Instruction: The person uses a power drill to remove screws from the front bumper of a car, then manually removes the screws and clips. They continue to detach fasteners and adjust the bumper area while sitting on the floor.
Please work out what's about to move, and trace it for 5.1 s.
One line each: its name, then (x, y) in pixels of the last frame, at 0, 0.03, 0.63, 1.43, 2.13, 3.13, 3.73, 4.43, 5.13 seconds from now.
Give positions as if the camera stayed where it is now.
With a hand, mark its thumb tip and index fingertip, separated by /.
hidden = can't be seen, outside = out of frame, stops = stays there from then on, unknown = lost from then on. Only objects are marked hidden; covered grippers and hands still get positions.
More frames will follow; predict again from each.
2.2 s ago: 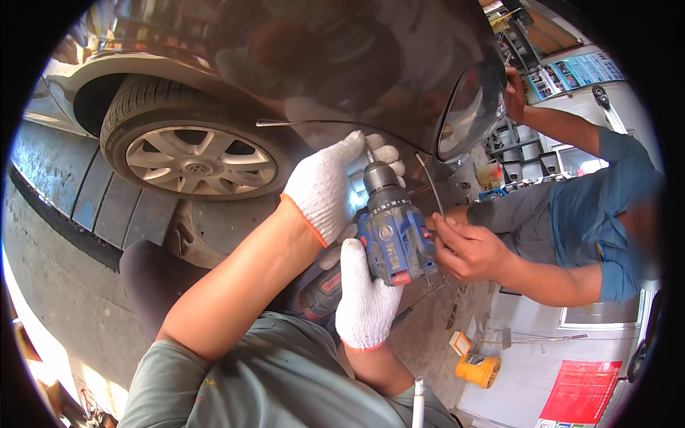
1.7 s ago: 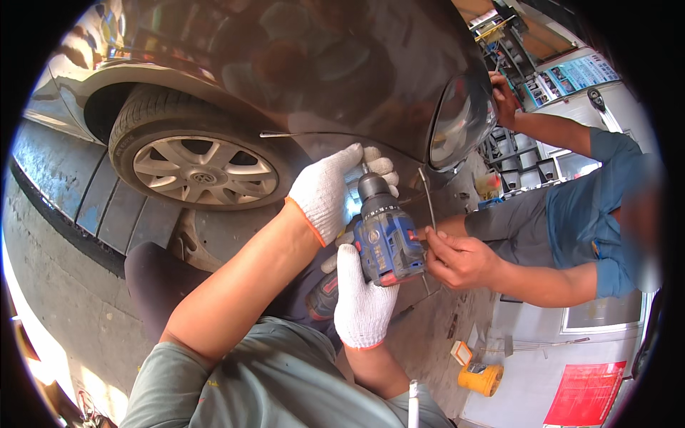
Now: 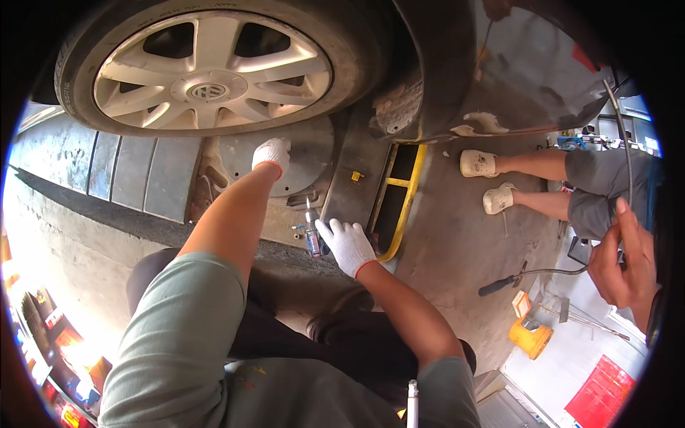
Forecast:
small yellow-handled screwdriver: (358, 177) (358, 177) (358, 177) hidden hidden hidden (565, 76) (581, 62) (577, 52)
left hand: (283, 160)/(284, 153) (282, 160)/(283, 152) (270, 160)/(269, 154) (269, 155)/(265, 145) (371, 68)/(369, 79) unknown
right hand: (335, 242)/(320, 223) (335, 243)/(320, 225) (349, 221)/(345, 205) (345, 181)/(345, 180) (486, 118)/(486, 105) (563, 104)/(540, 83) (574, 96)/(539, 75) (591, 83)/(557, 57) (591, 74)/(552, 54)

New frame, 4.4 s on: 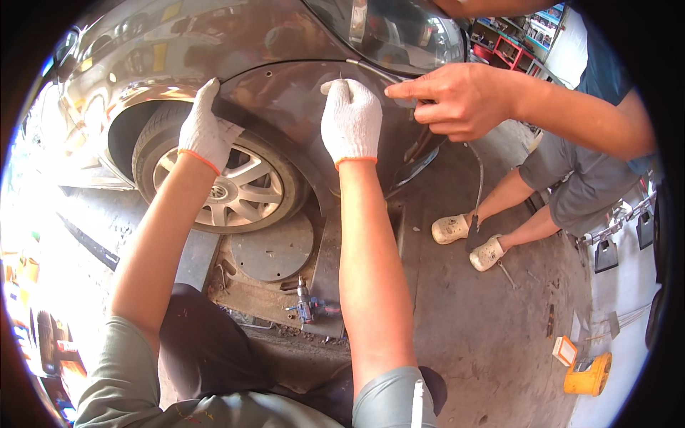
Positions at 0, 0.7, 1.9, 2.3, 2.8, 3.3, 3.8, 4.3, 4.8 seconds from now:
small yellow-handled screwdriver: (340, 78) (339, 76) (344, 76) (348, 87) (350, 87) hidden hidden hidden (354, 91)
left hand: (214, 81)/(224, 87) (213, 81)/(222, 87) (217, 85)/(226, 90) (216, 106)/(226, 110) (223, 111)/(229, 114) (219, 107)/(228, 110) (206, 95)/(226, 106) (292, 95)/(275, 58) (349, 141)/(339, 155)
right hand: (341, 83)/(327, 91) (340, 79)/(330, 91) (344, 80)/(331, 89) (350, 85)/(339, 92) (344, 83)/(342, 93) (336, 83)/(335, 94) (328, 85)/(324, 97) (368, 92)/(361, 105) (361, 99)/(352, 108)

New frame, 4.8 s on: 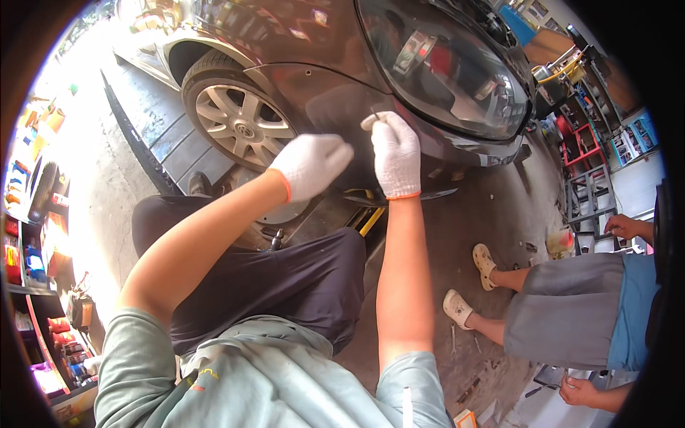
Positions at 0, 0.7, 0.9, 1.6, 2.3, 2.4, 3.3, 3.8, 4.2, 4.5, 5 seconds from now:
small yellow-handled screwdriver: (376, 116) (374, 106) (374, 104) (368, 101) (372, 103) stops
left hand: (349, 156)/(340, 161) (365, 109)/(367, 141) (366, 108)/(365, 140) (354, 103)/(363, 133) (362, 107)/(365, 143) (362, 107)/(365, 143) (370, 115)/(380, 140) (368, 107)/(376, 143) (368, 107)/(379, 140) (369, 107)/(377, 144) (371, 109)/(381, 140)
right hand: (379, 126)/(368, 129) (375, 110)/(372, 114) (374, 108)/(371, 112) (366, 102)/(360, 108) (372, 107)/(366, 112) (372, 106)/(367, 112) (375, 105)/(375, 109) (374, 106)/(377, 112) (372, 108)/(378, 113) (377, 105)/(380, 111) (376, 109)/(386, 115)

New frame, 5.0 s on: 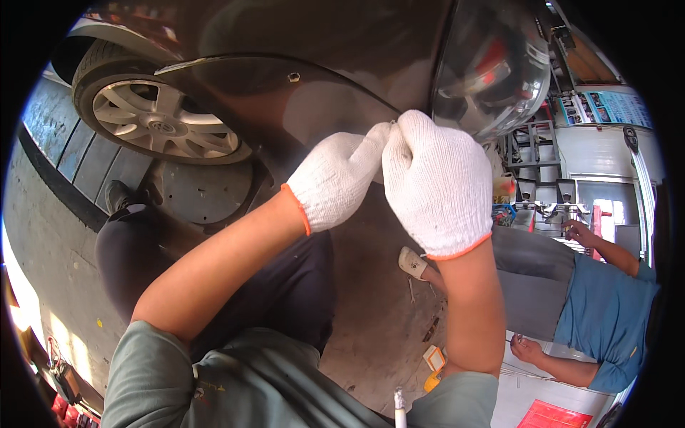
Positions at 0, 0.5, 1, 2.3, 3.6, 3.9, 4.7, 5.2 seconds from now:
small yellow-handled screwdriver: (394, 124) (398, 122) (398, 125) (396, 122) (393, 124) (395, 188) (318, 264) (314, 258)
cigarette: (399, 409) (399, 409) (399, 409) (399, 409) (399, 409) (399, 409) (399, 409) (385, 391)
left hand: (386, 130)/(386, 164) (391, 126)/(390, 157) (386, 132)/(390, 165) (351, 145)/(336, 136) (372, 146)/(355, 162) (363, 164)/(404, 129) (300, 269)/(285, 257) outside/(336, 427)
right hand: (397, 135)/(410, 146) (399, 132)/(402, 138) (399, 132)/(405, 146) (391, 124)/(361, 124) (397, 131)/(376, 135) (393, 194)/(375, 201) (315, 272)/(306, 273) (313, 265)/(305, 268)

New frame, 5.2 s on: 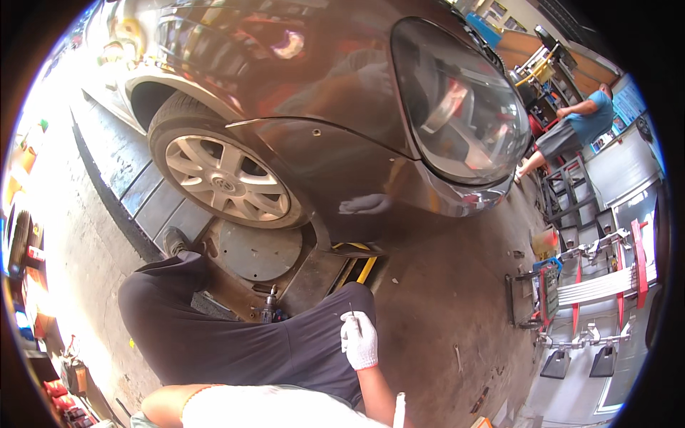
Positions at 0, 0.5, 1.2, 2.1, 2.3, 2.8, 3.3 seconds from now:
cigarette: (399, 411) (386, 410) (216, 271) (235, 327) (239, 339) outside outside
left hand: (291, 415)/(324, 411) outside/(319, 402) (168, 370)/(173, 275) (81, 281)/(85, 257) (193, 418)/(228, 361) outside outside

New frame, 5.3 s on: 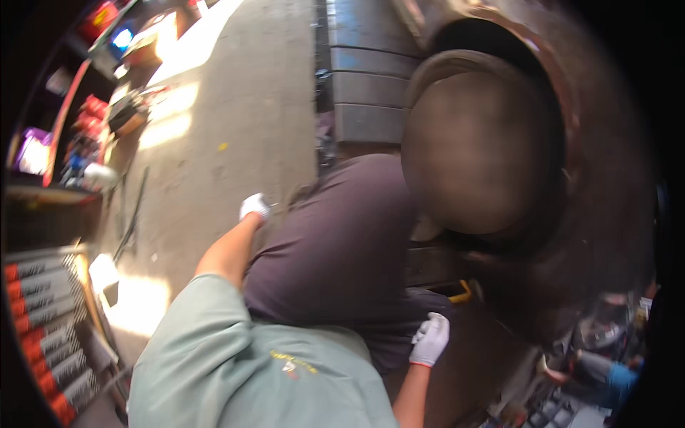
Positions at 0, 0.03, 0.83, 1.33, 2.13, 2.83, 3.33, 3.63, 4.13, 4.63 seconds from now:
small yellow-handled screwdriver: hidden hidden (560, 301) (570, 307) (585, 316) (572, 324) (576, 295) (575, 286) (566, 295) (562, 296)
left hand: (258, 202)/(258, 202) (264, 201)/(264, 201) (424, 62)/(425, 66) (574, 172)/(562, 182) (545, 194)/(535, 179) (543, 270)/(571, 289) (529, 267)/(546, 291) (525, 271)/(540, 291) (516, 293)/(518, 293) (527, 298)/(525, 298)
right hand: (434, 315)/(427, 314) (435, 317)/(428, 316) (552, 308)/(548, 304) (596, 325)/(591, 319) (588, 321)/(584, 309) (580, 330)/(577, 321) (572, 301)/(569, 289) (574, 289)/(569, 279) (564, 297)/(560, 289) (560, 300)/(552, 292)

